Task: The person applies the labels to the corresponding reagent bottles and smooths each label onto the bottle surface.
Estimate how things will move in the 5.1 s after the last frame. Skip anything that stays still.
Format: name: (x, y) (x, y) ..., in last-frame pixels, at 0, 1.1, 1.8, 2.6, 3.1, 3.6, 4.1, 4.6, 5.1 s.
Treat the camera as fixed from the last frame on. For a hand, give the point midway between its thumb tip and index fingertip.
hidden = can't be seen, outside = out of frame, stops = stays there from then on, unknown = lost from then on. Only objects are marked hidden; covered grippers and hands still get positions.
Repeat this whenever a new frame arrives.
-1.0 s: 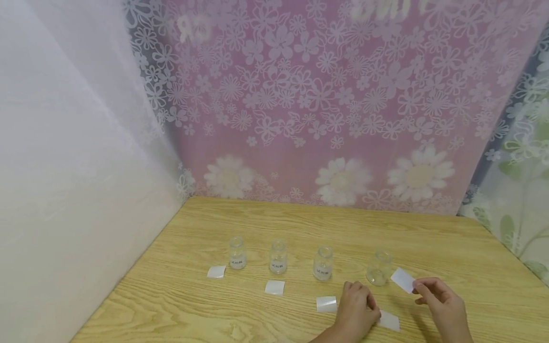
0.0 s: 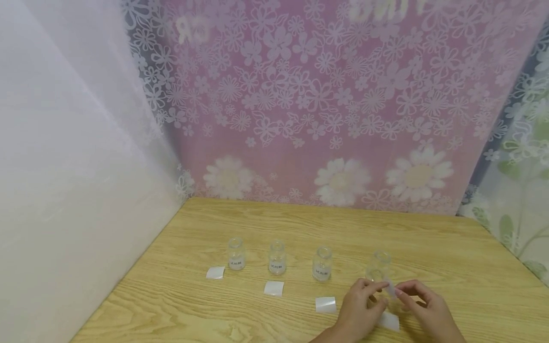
white label with printed text: (390, 290) (388, 288) (387, 286) (387, 282) (384, 280) (382, 279) stops
left hand: (394, 291) (392, 287) (381, 282) (384, 280) (381, 275) (379, 275) (379, 276) (376, 272) (375, 271)
right hand: (399, 287) (397, 284) (400, 286) (401, 281) (396, 281) (394, 281) stops

